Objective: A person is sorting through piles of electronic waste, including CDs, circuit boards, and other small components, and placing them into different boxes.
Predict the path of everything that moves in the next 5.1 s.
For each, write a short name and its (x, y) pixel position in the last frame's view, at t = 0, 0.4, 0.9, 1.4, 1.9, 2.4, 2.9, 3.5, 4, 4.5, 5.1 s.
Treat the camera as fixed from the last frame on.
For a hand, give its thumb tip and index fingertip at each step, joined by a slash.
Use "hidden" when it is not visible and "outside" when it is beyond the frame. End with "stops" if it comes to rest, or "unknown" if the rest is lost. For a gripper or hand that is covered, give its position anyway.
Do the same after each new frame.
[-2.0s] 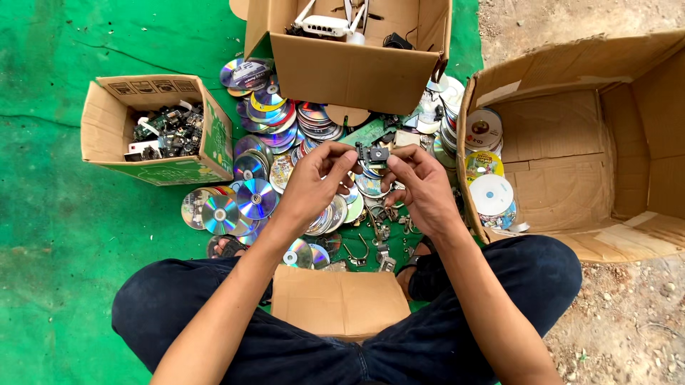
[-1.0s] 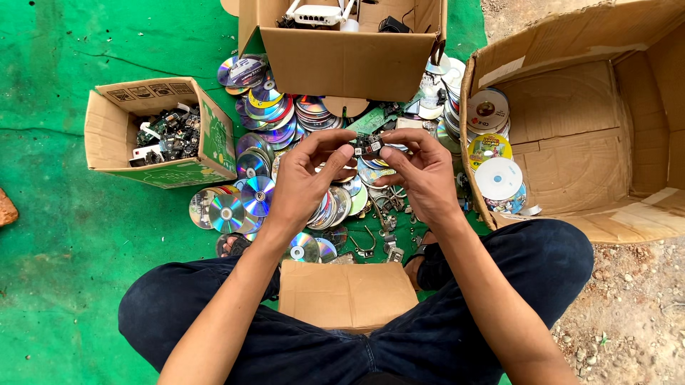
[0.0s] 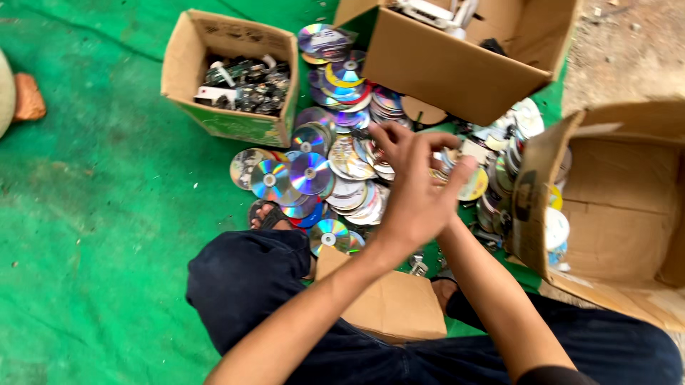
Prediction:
small black circuit board with metal connector: (362, 135) (250, 74) hidden hidden hidden hidden hidden hidden hidden hidden hidden
small black square electronic module: hidden hidden hidden hidden hidden hidden hidden (501, 223) (498, 218) (481, 139) (503, 144)
left hand: (470, 161)/(450, 141) (431, 156)/(433, 145) (451, 159)/(449, 146) (459, 158)/(448, 142) (473, 158)/(462, 144) (470, 156)/(459, 142) (474, 153)/(461, 141) (462, 154)/(450, 141) (470, 155)/(457, 142) (472, 145)/(461, 127) (503, 141)/(498, 125)
right hand: (369, 127)/(373, 131) (245, 77)/(258, 82) (376, 183)/(374, 181) (433, 242)/(431, 242) (417, 249)/(418, 246) (439, 238)/(440, 238) (454, 231)/(454, 232) (497, 216)/(503, 228) (490, 216)/(499, 222) (496, 134)/(483, 141) (523, 131)/(509, 140)

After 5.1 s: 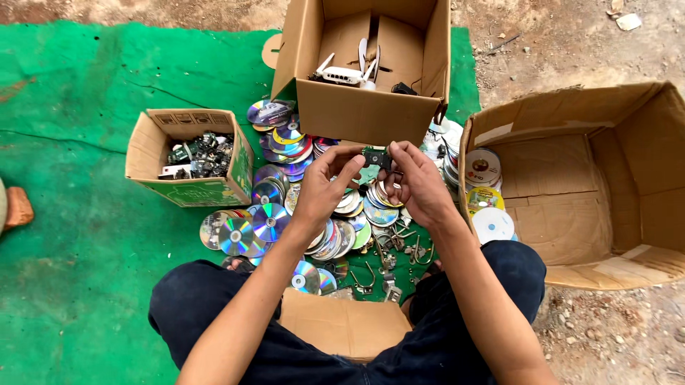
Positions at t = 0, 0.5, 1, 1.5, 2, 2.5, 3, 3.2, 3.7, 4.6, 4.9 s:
small black square electronic module: (377, 159) (392, 147) (376, 153) (249, 162) hidden hidden hidden hidden hidden hidden hidden
old silver mobile phone: (393, 294) (393, 294) (393, 294) (393, 294) (393, 294) (393, 294) (393, 294) (393, 294) (393, 294) (394, 291) (387, 235)
left hand: (364, 156)/(365, 146) (363, 159)/(362, 134) (341, 157)/(339, 141) (305, 160)/(301, 147) (268, 153)/(278, 140) (314, 155)/(306, 145) (338, 153)/(328, 144) (343, 151)/(332, 142) (331, 146)/(322, 137) stops
right hand: (393, 147)/(388, 156) (394, 149)/(400, 137) (379, 153)/(386, 141) (257, 177)/(265, 168) (254, 188)/(250, 181) (420, 265)/(420, 268) (402, 264)/(401, 267) (394, 269)/(397, 272) (399, 253)/(403, 247) (399, 291)/(396, 291) (398, 231)/(399, 228)

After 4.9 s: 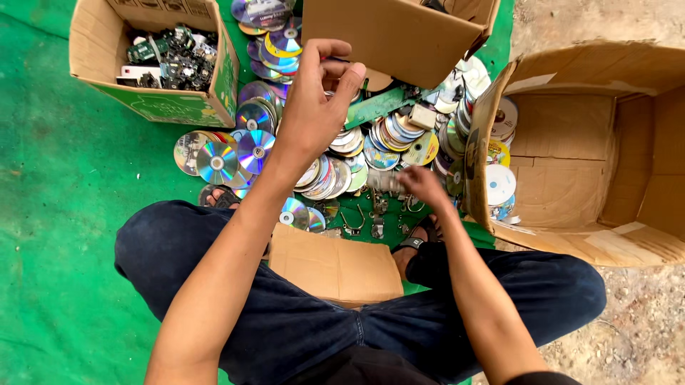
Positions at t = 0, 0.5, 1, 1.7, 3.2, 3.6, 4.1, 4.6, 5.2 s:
old silver mobile phone: (385, 181) (403, 93) (403, 91) (407, 129) (142, 47) stops
small silver metal component: hidden hidden hidden hidden hidden hidden (376, 219) (373, 228) (387, 147)
left hand: (358, 67)/(348, 55) (379, 95)/(365, 75) (376, 95)/(386, 69) (383, 132)/(375, 121) (329, 97)/(317, 67) (383, 128)/(379, 116) (392, 138)/(388, 129) (390, 132)/(385, 123) (381, 123)/(376, 114)
right hand: (398, 177)/(399, 174) (446, 89)/(435, 87) (446, 97)/(448, 78) (438, 142)/(438, 134) (356, 179)/(361, 175) (386, 208)/(386, 207) (382, 221)/(383, 216) (366, 232)/(385, 223) (386, 148)/(383, 140)

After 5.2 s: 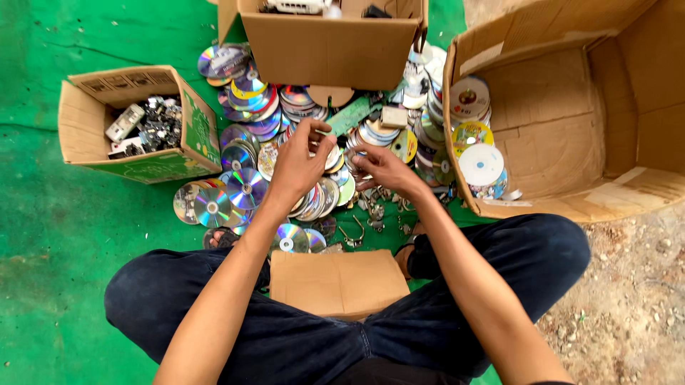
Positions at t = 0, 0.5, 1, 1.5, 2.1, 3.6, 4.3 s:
small silver metal component: (356, 156) (339, 124) (340, 116) (326, 102) (287, 101) hidden hidden
left hand: (333, 138)/(329, 130) (327, 127)/(326, 122) (323, 118)/(322, 104) (313, 121)/(306, 90) (275, 122)/(257, 96) (276, 130)/(265, 117) (314, 122)/(299, 108)
right hand: (353, 158)/(352, 151) (355, 127)/(352, 121) (362, 103)/(350, 103) (344, 111)/(345, 86) (308, 105)/(308, 90) (411, 215)/(409, 219) (399, 208)/(407, 206)

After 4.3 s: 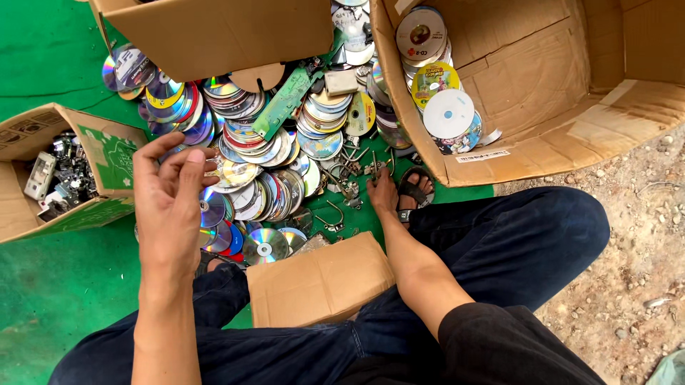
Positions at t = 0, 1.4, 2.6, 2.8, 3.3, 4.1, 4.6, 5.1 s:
small flat gray metal piece: hidden (217, 166) (157, 152) (58, 158) hidden hidden hidden hidden
blue and black electronic component: (406, 153) (406, 153) (406, 153) (406, 153) (406, 153) (406, 153) (404, 159) (221, 138)
left hand: (197, 154)/(177, 137) (200, 179)/(201, 159) (143, 200)/(143, 181) (68, 242)/(102, 209) (15, 276)/(73, 232) (156, 163)/(141, 155) (160, 156)/(136, 143) (166, 157)/(160, 142)
right hand: (370, 180)/(379, 175) (231, 150)/(237, 154) (146, 153)/(157, 143) (50, 162)/(68, 160) (113, 133)/(111, 126) (413, 165)/(431, 163) (401, 156)/(409, 161) (217, 165)/(218, 122)

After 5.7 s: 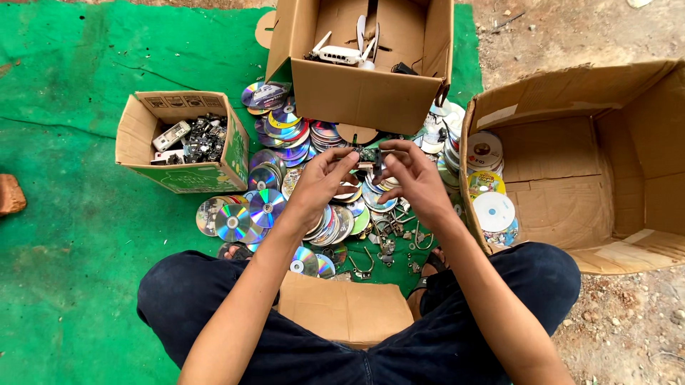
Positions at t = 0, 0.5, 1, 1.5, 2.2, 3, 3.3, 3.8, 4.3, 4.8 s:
blue and black electronic component: (368, 157) (374, 150) (375, 150) (378, 155) (386, 154) (368, 160) (273, 156) (190, 129) hidden hidden
left hand: (357, 153)/(357, 151) (363, 155)/(364, 136) (368, 159)/(364, 144) (363, 158)/(367, 141) (369, 162)/(385, 142) (360, 164)/(361, 146) (326, 169)/(315, 143) (253, 150)/(261, 131) (297, 156)/(295, 139) (340, 227)/(341, 206)
right hand: (389, 159)/(383, 145) (387, 159)/(390, 147) (393, 155)/(391, 142) (386, 170)/(395, 133) (390, 169)/(400, 136) (379, 161)/(379, 145) (271, 152)/(278, 143) (178, 129)/(189, 124) (344, 210)/(344, 207) (405, 256)/(404, 257)

